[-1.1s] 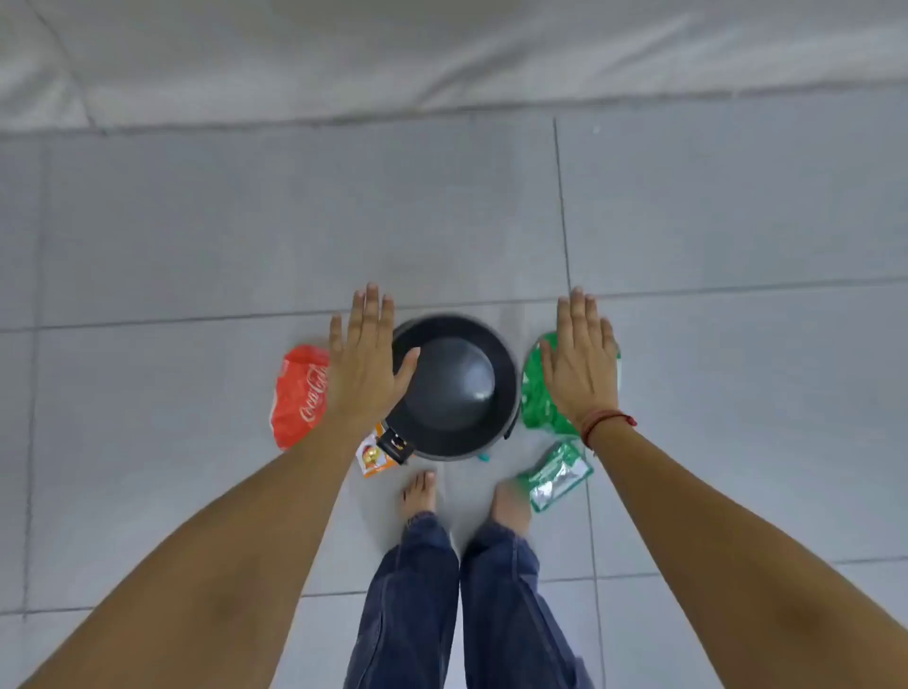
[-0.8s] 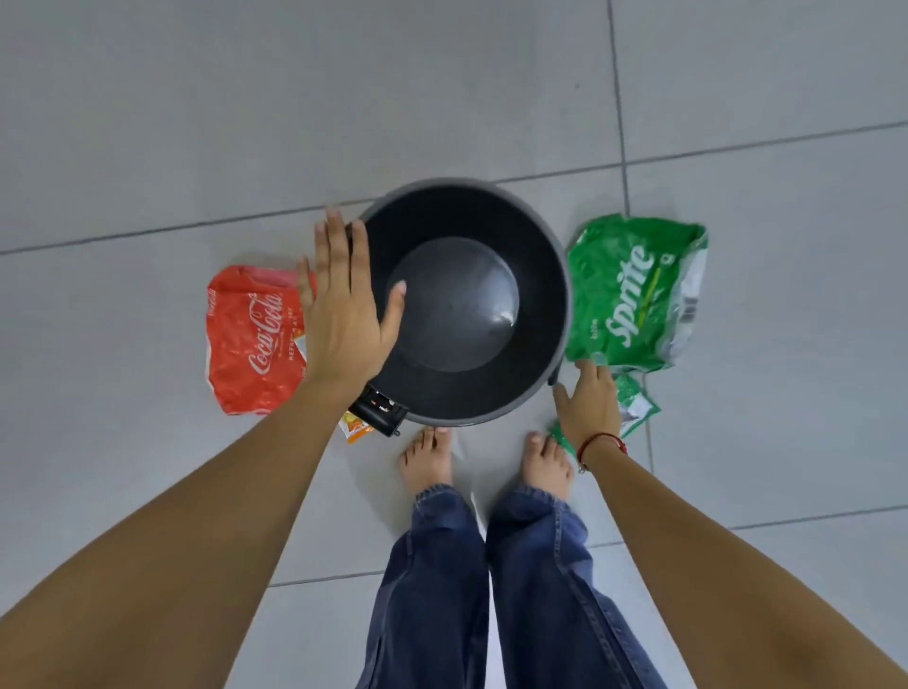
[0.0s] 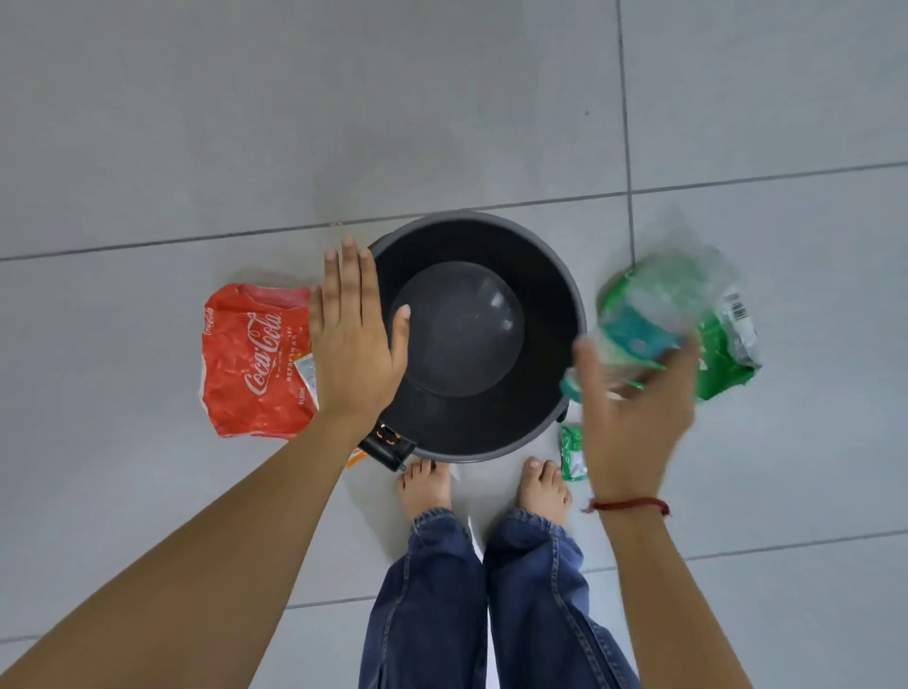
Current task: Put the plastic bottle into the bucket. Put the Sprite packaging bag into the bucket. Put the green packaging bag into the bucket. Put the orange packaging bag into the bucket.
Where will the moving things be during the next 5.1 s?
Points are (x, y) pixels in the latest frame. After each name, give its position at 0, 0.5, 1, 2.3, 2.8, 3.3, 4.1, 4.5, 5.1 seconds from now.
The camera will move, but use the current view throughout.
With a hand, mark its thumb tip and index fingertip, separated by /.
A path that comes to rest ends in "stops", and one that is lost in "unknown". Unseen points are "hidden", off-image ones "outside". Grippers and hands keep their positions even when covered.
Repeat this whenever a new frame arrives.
clear plastic bottle with teal label: (647, 321) (440, 352) (440, 352) hidden hidden hidden hidden hidden hidden
green Sprite packaging bag: (688, 334) (688, 334) (678, 327) (473, 326) (407, 312) stops
small green and silver packet: (579, 452) (579, 452) (579, 452) (579, 452) (579, 452) (611, 400) (477, 344) (442, 379) (442, 379)
orange snack bag: (329, 405) (329, 405) (329, 405) (329, 405) (329, 405) (329, 405) (329, 405) (329, 405) (321, 429)
left hand: (400, 303)/(359, 250) (404, 304)/(360, 252) (403, 303)/(358, 248) (400, 304)/(359, 251) (407, 306)/(361, 250) (404, 303)/(359, 247) (371, 296)/(349, 249) (399, 431)/(403, 416) (290, 449)/(306, 464)
right hand: (585, 339)/(650, 317) (469, 327)/(483, 296) (597, 363)/(619, 344) (406, 375)/(399, 353) (608, 359)/(622, 340) (598, 396)/(606, 394) (413, 352)/(422, 310) (481, 320)/(491, 275) (520, 307)/(547, 254)

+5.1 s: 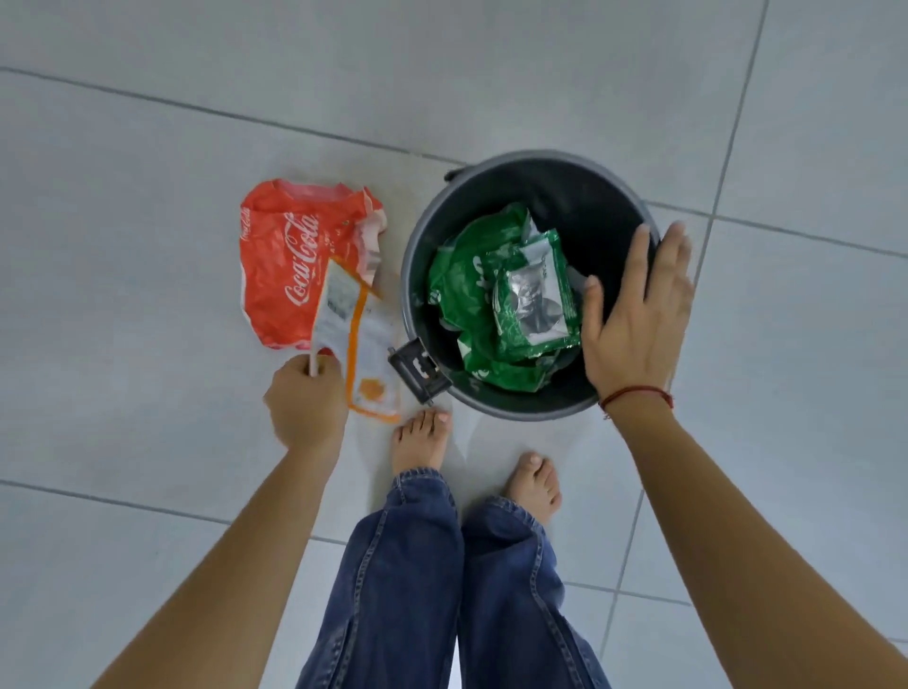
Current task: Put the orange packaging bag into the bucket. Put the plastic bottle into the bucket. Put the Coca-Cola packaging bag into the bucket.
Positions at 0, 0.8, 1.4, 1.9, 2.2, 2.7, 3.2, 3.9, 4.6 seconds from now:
orange snack bag: (355, 341) (503, 299) (521, 299) stops
clear plastic bottle with teal label: hidden (418, 232) (372, 194) (345, 172) (510, 292) (516, 268) (508, 275) (508, 275) hidden
red Coca-Cola packaging bag: (308, 263) (308, 263) (308, 263) (308, 263) (308, 263) (308, 263) (310, 267) (353, 265) (500, 290)
left hand: (318, 350)/(328, 372) (572, 349)/(538, 313) (413, 316)/(411, 303) (424, 457)/(426, 450) (515, 313)/(490, 257) (548, 286)/(540, 231) (393, 303)/(343, 263) (385, 301)/(375, 268) (568, 360)/(568, 308)
right hand: (600, 275)/(647, 229) (608, 278)/(648, 235) (609, 278)/(650, 238) (610, 279)/(651, 237) (614, 278)/(652, 237) (612, 278)/(650, 238) (611, 281)/(655, 239) (614, 279)/(653, 239) (618, 284)/(652, 244)

